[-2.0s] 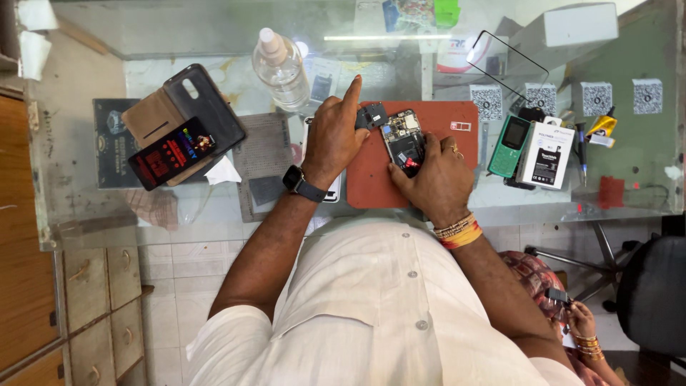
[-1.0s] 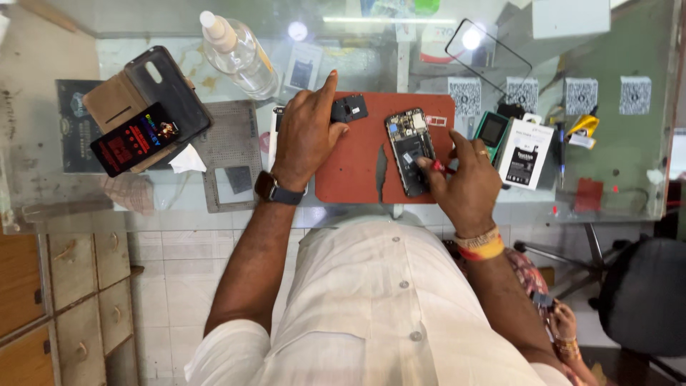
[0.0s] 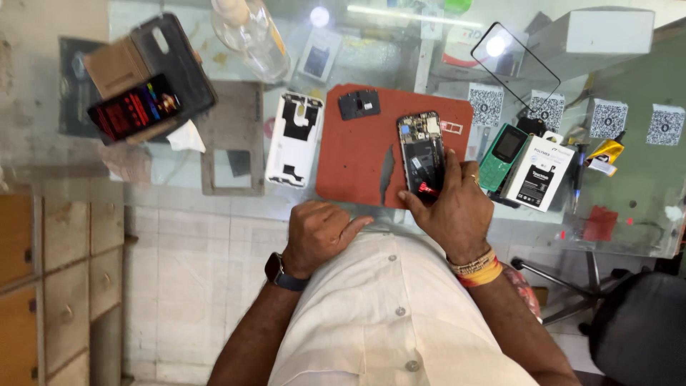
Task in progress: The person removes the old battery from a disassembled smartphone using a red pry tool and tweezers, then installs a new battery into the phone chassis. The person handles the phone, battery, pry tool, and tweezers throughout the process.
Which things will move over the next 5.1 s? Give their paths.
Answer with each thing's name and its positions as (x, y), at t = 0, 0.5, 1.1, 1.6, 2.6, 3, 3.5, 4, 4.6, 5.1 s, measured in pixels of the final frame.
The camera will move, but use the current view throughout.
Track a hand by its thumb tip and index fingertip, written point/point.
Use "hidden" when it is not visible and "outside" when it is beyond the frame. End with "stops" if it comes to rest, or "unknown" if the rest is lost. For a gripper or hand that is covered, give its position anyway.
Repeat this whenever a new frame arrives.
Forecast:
opened smartphone with exposed battery: (422, 154) (411, 157) (411, 156) (411, 156) (410, 156) (413, 158) (393, 158) (393, 154) (378, 134) (399, 145)
red screwdriver pry tool: (426, 189) (414, 191) (437, 168) (442, 170) (414, 179) (422, 175) (447, 163) (423, 169) (383, 192) (417, 179)
left hand: (367, 219)/(340, 227) (344, 199)/(351, 180) (356, 199)/(352, 180) (357, 198)/(354, 177) (386, 207)/(388, 166) (395, 172)/(391, 155) (382, 168)/(387, 147) (381, 160)/(388, 144) (349, 100)/(382, 94) (370, 109)/(383, 110)
right hand: (401, 197)/(453, 152) (393, 188)/(445, 154) (425, 162)/(426, 150) (418, 168)/(428, 166) (385, 195)/(448, 147) (394, 189)/(464, 145) (427, 169)/(453, 141) (401, 173)/(405, 173) (390, 178)/(396, 157) (406, 174)/(416, 166)

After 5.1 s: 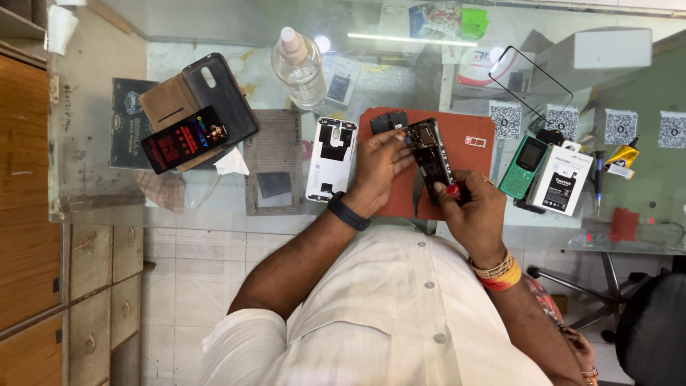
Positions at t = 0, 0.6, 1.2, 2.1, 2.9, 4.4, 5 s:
opened smartphone with exposed battery: (432, 160) (456, 172) (449, 173) (436, 183) (435, 181) stops
red screwdriver pry tool: (452, 191) (494, 191) (483, 190) (471, 162) (470, 153) (490, 146) (462, 158)
left hand: (403, 128)/(415, 129) (377, 79)/(405, 101) (405, 124)/(409, 116) (430, 199)/(433, 179) (428, 197)/(430, 175) (428, 195)/(429, 179) (430, 189)/(426, 178)
right hand: (441, 186)/(451, 178) (468, 189)/(470, 188) (464, 192)/(463, 194) (459, 169)/(474, 150) (457, 163)/(468, 148) (469, 153)/(475, 137) (447, 168)/(452, 161)

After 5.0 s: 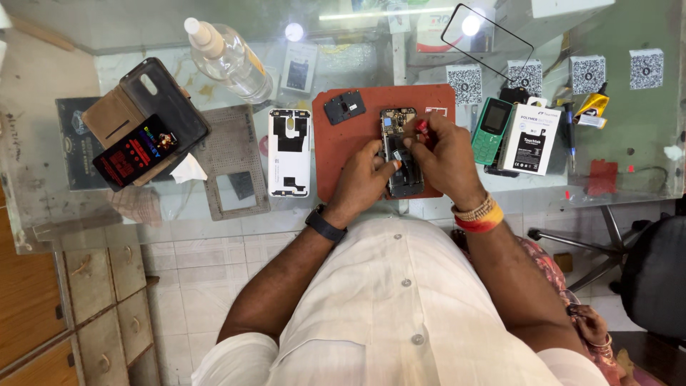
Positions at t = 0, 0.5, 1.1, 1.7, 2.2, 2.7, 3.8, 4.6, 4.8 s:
red screwdriver pry tool: (422, 128) (418, 112) (412, 111) (413, 108) (453, 106) (438, 116) (427, 120) (446, 154) (444, 160)
right hand: (409, 141)/(412, 133) (405, 127)/(409, 113) (397, 121)/(411, 103) (394, 128)/(412, 102) (428, 123)/(441, 109) (426, 126)/(435, 113) (416, 122)/(428, 115) (429, 162)/(424, 154) (431, 165)/(423, 163)

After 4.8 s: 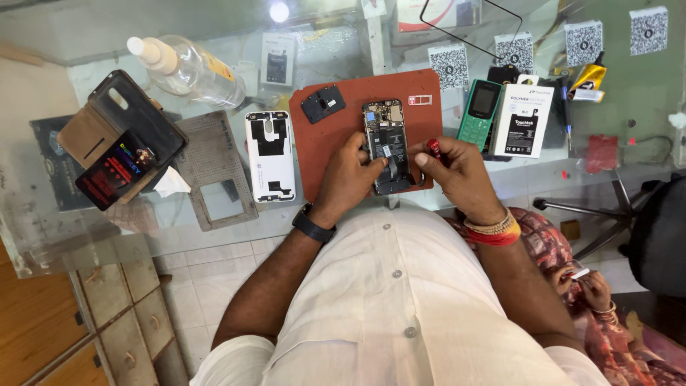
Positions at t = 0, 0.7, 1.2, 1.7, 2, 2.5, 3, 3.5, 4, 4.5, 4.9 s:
opened smartphone with exposed battery: (387, 147) (388, 141) (389, 125) (389, 125) (375, 129) (325, 140) (331, 151) (405, 196) (418, 215) (395, 169) (395, 153)
red screwdriver pry tool: (434, 148) (420, 169) (415, 196) (433, 202) (461, 133) (442, 127) (456, 116) stops
left hand: (383, 160)/(374, 151) (381, 155)/(381, 138) (391, 158)/(377, 120) (399, 170)/(383, 112) (392, 179)/(366, 115) (354, 191)/(315, 120) (344, 205)/(323, 128) (424, 250)/(390, 179) (443, 262)/(398, 198) (410, 222)/(382, 144) (403, 210)/(389, 125)
right hand: (418, 157)/(411, 154) (406, 192)/(402, 173) (398, 226)/(399, 190) (423, 221)/(408, 195) (458, 145)/(461, 126) (445, 154)/(446, 133) (531, 212)/(533, 209) (524, 138)/(532, 128) (525, 101)/(514, 90) (477, 181)/(476, 171) (472, 241)/(481, 239)

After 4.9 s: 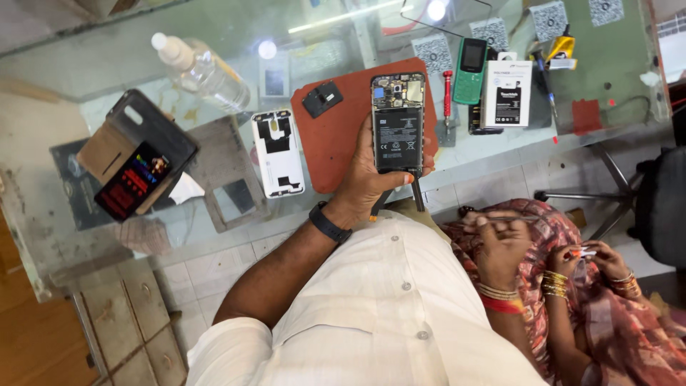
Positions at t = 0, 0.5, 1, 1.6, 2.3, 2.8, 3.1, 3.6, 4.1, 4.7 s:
opened smartphone with exposed battery: (398, 127) (402, 96) (403, 100) (411, 109) (400, 115) (397, 118) (399, 108) stops
thin metal prying tool: (487, 156) (484, 158) (486, 163) (476, 178) (458, 205) (464, 192) (463, 203) (457, 182) (453, 204) (475, 203)
left hand: (412, 178)/(389, 103) (423, 151)/(393, 78) (426, 151)/(391, 85) (391, 134)/(403, 88) (364, 114)/(418, 91) (359, 106)/(419, 97) (360, 95)/(421, 83) (362, 92)/(420, 83) (368, 94)/(426, 86) (404, 118)/(406, 77)
right hand: (480, 212)/(489, 208) (453, 146)/(463, 147) (448, 149)/(463, 150) (430, 160)/(438, 159) (413, 183)/(425, 187) (414, 176)/(427, 179) (419, 171)/(428, 172) (423, 163)/(435, 168) (429, 157)/(436, 166) (436, 151)/(451, 155)

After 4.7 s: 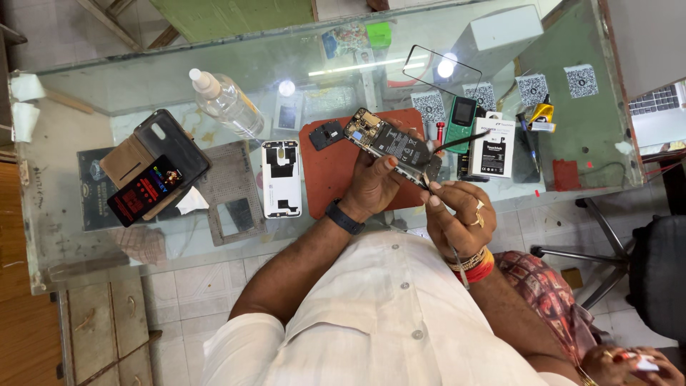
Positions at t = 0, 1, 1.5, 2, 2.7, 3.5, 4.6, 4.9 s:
opened smartphone with exposed battery: (392, 148) (390, 171) (391, 173) (396, 176) (402, 183) (399, 184) (410, 193) (412, 190)
thin metal prying tool: (450, 241) (414, 155) (404, 159) (410, 163) (417, 170) (416, 172) (429, 170) (428, 170)
left hand: (393, 160)/(398, 125) (397, 195)/(400, 143) (399, 200)/(394, 147) (402, 207)/(399, 150) (406, 214)/(407, 158) (401, 218)/(406, 161) (406, 227)/(416, 170) (408, 223)/(418, 168)
right hand: (419, 191)/(431, 196) (409, 197)/(428, 154) (404, 203)/(406, 157) (409, 209)/(417, 164) (409, 216)/(422, 170) (408, 216)/(423, 169) (423, 231)/(435, 187) (428, 228)/(432, 181)

